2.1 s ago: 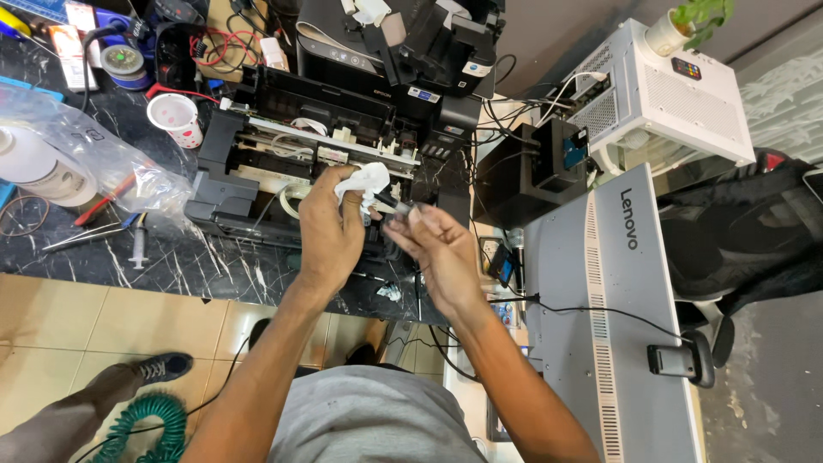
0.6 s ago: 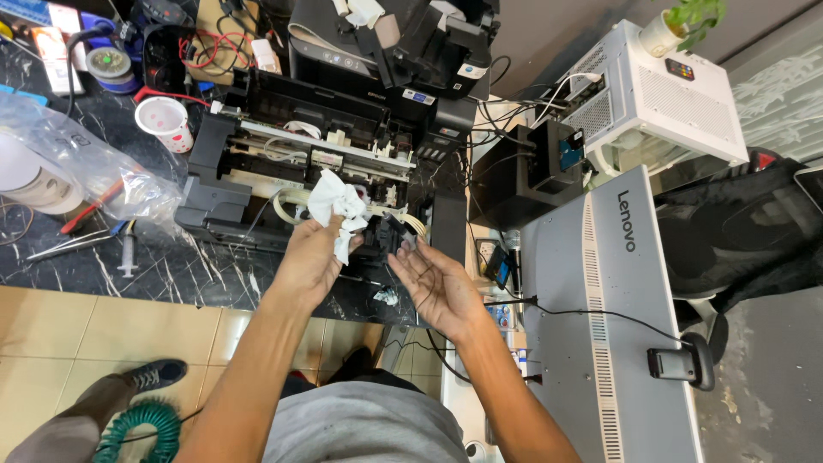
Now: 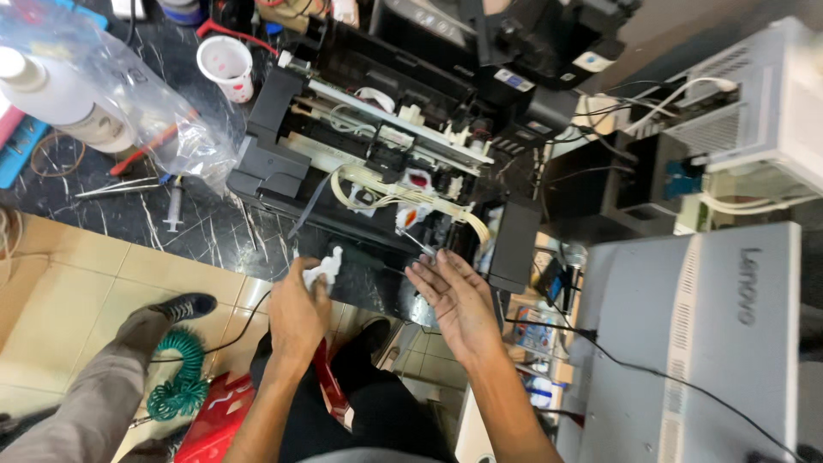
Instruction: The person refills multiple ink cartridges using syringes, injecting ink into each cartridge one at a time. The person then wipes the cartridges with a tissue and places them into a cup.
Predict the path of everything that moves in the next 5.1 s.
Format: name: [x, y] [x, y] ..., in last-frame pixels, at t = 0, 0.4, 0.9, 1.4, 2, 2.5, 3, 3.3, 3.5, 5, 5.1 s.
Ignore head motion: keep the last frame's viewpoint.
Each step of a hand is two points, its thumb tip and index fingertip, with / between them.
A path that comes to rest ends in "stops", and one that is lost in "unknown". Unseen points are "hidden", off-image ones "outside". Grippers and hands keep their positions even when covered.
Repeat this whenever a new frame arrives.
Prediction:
crumpled white tissue: [324, 269] [300, 245] [293, 254] stops
small clear syringe: [428, 253] [426, 237] [418, 210] [369, 144] [376, 150] [464, 182] [466, 199] [462, 196] [460, 194] [451, 197] [450, 196]
white plastic cup with red dots: [228, 68] [228, 68] [228, 68] [228, 68] [219, 49] [362, 153] [447, 204] stops
left hand: [324, 281]/[325, 268] [304, 244]/[283, 243] [261, 221]/[248, 202] [249, 100]/[162, 37] [246, 63]/[204, 47] [362, 171]/[347, 119] [444, 217]/[449, 172] [450, 218]/[453, 177] stops
right hand: [439, 259]/[435, 256] [431, 241]/[428, 237] [415, 208]/[415, 205] [355, 136]/[360, 132] [372, 144]/[374, 142] [470, 186]/[474, 173] [477, 192]/[461, 202] [480, 188]/[466, 208] [479, 188]/[466, 205] [465, 190]/[465, 207] [465, 190]/[464, 205]

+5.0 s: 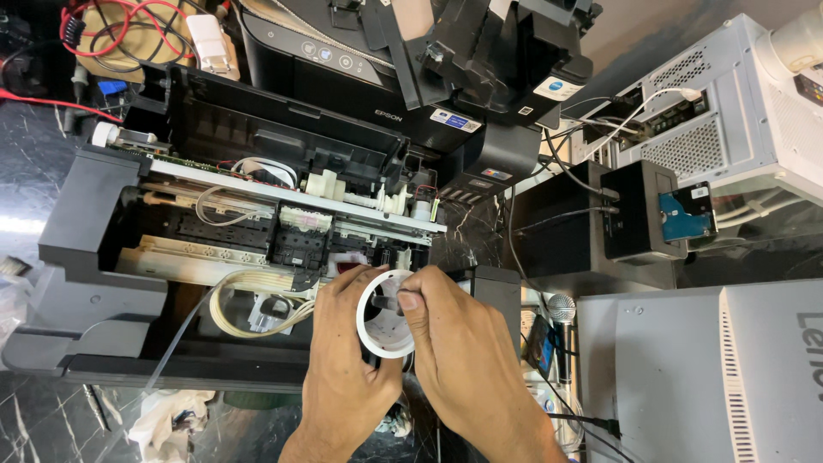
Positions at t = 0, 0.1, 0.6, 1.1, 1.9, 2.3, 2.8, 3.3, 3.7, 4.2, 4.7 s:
small clear syringe: [390, 304] [388, 303] [391, 301] [396, 303] hidden hidden [446, 305] [474, 398] [349, 441] [36, 396] outside
white plastic cup with red dots: [390, 314] [389, 313] [389, 314] [392, 314] [394, 314] [393, 314] [409, 315] [379, 388] [278, 398] outside outside
left hand: [394, 326]/[385, 271] [396, 325]/[386, 272] [393, 326]/[385, 272] [398, 328]/[385, 272] [401, 323]/[387, 274] [400, 325]/[390, 275] [407, 342]/[400, 273] [396, 443]/[365, 360] outside/[247, 362] outside outside
right hand: [407, 295]/[413, 311] [407, 294]/[412, 308] [406, 295]/[415, 306] [413, 295]/[419, 306] [396, 301]/[423, 305] [408, 298]/[424, 311] [491, 268]/[465, 307] [449, 378]/[485, 424] [327, 427]/[376, 461] [52, 369]/[80, 384] outside

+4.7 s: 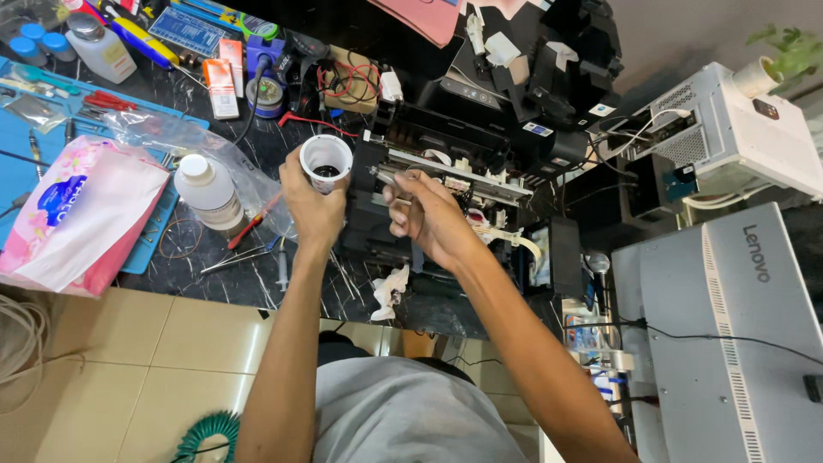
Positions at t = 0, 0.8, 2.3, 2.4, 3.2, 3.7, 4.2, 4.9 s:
crumpled white tissue: [390, 292] [390, 292] [387, 286] [415, 270] [430, 252] [437, 252] [430, 258] [430, 257]
small clear syringe: [392, 181] [350, 143] [469, 279] [469, 272] [460, 249] [469, 259] [467, 268] [466, 241]
left hand: [343, 174]/[308, 146] [336, 179]/[302, 149] [403, 291]/[357, 281] [429, 281]/[374, 261] [416, 245]/[414, 228] [416, 246]/[421, 236] [413, 254]/[420, 245] [411, 254]/[415, 232]
right hand: [397, 177]/[401, 182] [353, 141]/[355, 146] [469, 269]/[457, 266] [468, 263]/[454, 258] [450, 250]/[445, 239] [454, 253]/[447, 251] [469, 264]/[447, 261] [459, 240]/[448, 235]

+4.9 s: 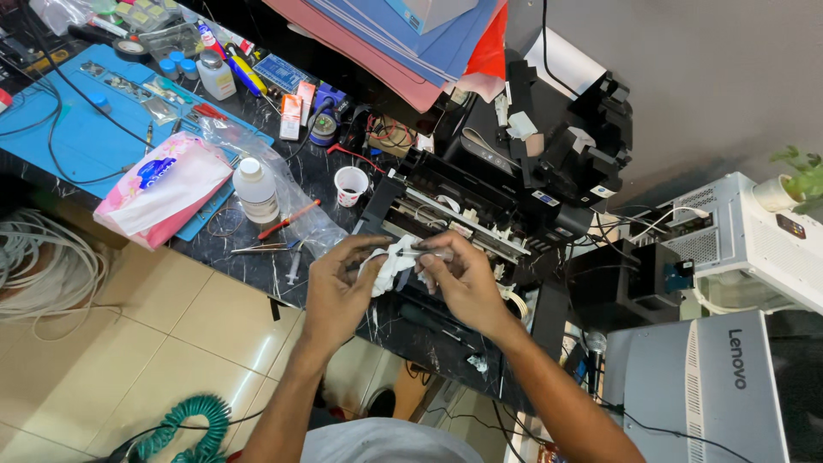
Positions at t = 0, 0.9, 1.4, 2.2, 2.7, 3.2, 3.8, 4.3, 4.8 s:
crumpled white tissue: [395, 261] [360, 286] [333, 273] [338, 278] stops
small clear syringe: [424, 253] [416, 267] [411, 263] [374, 316] [315, 285] [317, 279] [310, 277] stops
left hand: [383, 256]/[390, 240] [354, 280]/[360, 273] [328, 276]/[327, 264] [323, 277]/[317, 268] [301, 279]/[289, 262] [305, 282]/[295, 272] [314, 348]/[328, 311] [244, 424]/[243, 398] [223, 455]/[216, 433]
right hand: [427, 257]/[419, 251] [419, 267]/[411, 261] [412, 263]/[406, 252] [368, 318]/[367, 309] [309, 294]/[310, 278] [321, 297]/[319, 283] [368, 321]/[356, 312] [286, 369]/[273, 349] [253, 399]/[237, 384]

